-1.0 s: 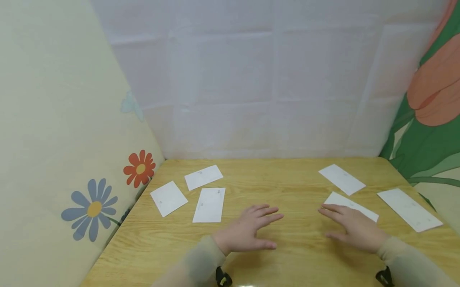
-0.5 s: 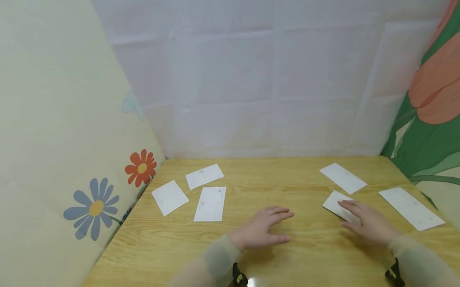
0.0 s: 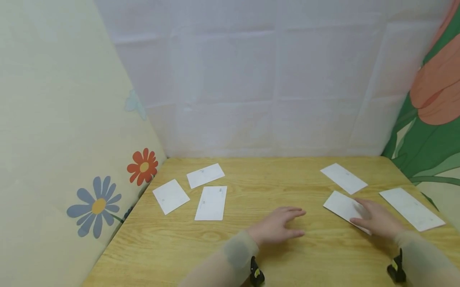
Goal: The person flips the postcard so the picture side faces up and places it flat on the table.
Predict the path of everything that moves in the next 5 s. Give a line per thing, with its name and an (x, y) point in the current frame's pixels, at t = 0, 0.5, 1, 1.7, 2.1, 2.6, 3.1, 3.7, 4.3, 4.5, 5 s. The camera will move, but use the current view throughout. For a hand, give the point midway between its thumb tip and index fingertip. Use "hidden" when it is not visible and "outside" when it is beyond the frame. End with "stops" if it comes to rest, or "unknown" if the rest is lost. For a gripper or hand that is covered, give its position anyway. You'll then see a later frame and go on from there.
postcard with a blue picture side and white back: (351, 212) (350, 212) (339, 214) (321, 217) (316, 218) (306, 217) (294, 220) (280, 226) (276, 230) stops
left hand: (289, 219) (301, 216) (301, 216) (291, 215) (287, 214) (279, 214) (267, 217) (254, 225) (248, 230) unknown
right hand: (335, 208) (339, 211) (326, 214) (307, 215) (300, 216) (291, 216) (283, 219) (273, 226) (271, 230) (274, 229) (273, 227)

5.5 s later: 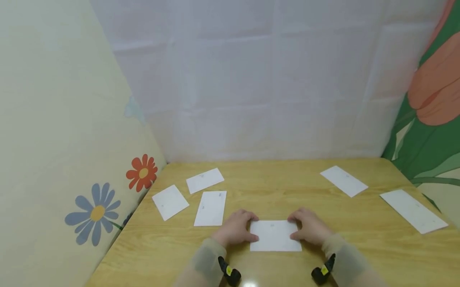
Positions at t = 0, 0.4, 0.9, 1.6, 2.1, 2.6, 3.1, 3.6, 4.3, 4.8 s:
postcard with a blue picture side and white back: (275, 235) (275, 235) (275, 235) (274, 235) (275, 234) (275, 234) (275, 235) (275, 231) (276, 220) (276, 216)
left hand: (244, 227) (243, 228) (243, 228) (243, 227) (243, 227) (242, 225) (241, 220) (241, 216) (242, 210) (241, 215)
right hand: (273, 227) (273, 227) (273, 227) (273, 227) (274, 226) (274, 223) (274, 220) (276, 216) (278, 210) (280, 214)

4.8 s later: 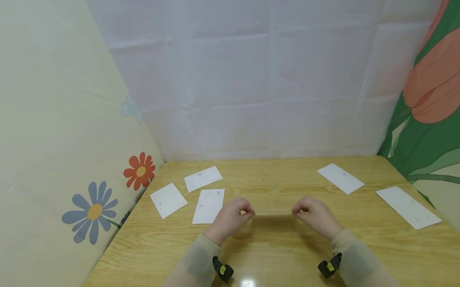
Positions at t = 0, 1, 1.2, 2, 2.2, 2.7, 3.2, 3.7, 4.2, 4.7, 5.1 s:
postcard with a blue picture side and white back: (274, 214) (273, 223) (273, 225) (273, 220) (274, 219) (272, 220) (270, 221) (270, 219) (269, 213) (266, 204) (266, 200)
left hand: (239, 213) (239, 233) (239, 235) (245, 233) (245, 229) (246, 220) (253, 226) (258, 243) (260, 240) (256, 230) (254, 223)
right hand: (278, 212) (277, 233) (277, 236) (272, 234) (272, 236) (267, 245) (261, 253) (260, 251) (273, 242) (297, 217) (314, 199)

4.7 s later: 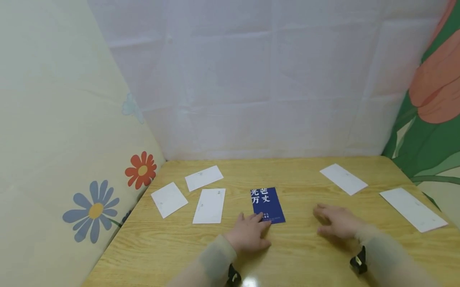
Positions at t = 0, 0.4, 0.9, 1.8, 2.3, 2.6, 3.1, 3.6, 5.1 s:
postcard with a blue picture side and white back: (267, 205) (267, 200) (266, 195) (266, 183) (266, 179) stops
white postcard with black calligraphy: (344, 179) (344, 179) (344, 178) (342, 178) (331, 187) (322, 196) (303, 207) (290, 217) (276, 231)
left hand: (256, 230) (255, 224) (254, 217) (254, 199) (253, 196) (252, 194) (252, 194) (253, 209) (246, 228)
right hand: (299, 218) (316, 200) (323, 194) (323, 194) (320, 208) (316, 217) (301, 229) (289, 240) (275, 237)

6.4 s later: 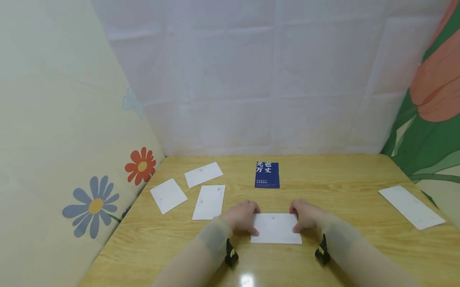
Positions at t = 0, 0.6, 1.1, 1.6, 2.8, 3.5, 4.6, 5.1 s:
white postcard with black calligraphy: (276, 228) (277, 235) (275, 235) (275, 235) (275, 235) (275, 226) (273, 210) (273, 210)
left hand: (244, 222) (243, 229) (243, 228) (243, 226) (242, 222) (241, 212) (240, 201) (238, 208)
right hand: (276, 222) (277, 227) (277, 227) (276, 226) (277, 221) (276, 212) (276, 201) (277, 208)

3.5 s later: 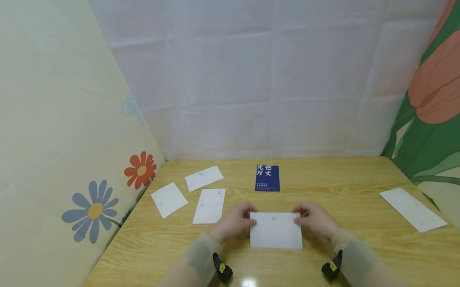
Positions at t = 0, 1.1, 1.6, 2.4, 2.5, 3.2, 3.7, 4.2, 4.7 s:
white postcard with black calligraphy: (276, 230) (274, 214) (274, 214) (274, 223) (274, 223) (273, 227) stops
left hand: (242, 215) (241, 204) (239, 212) (240, 228) (240, 230) (240, 238) stops
right hand: (277, 215) (277, 204) (278, 211) (280, 230) (279, 232) (280, 239) (280, 241) (280, 241) (275, 240)

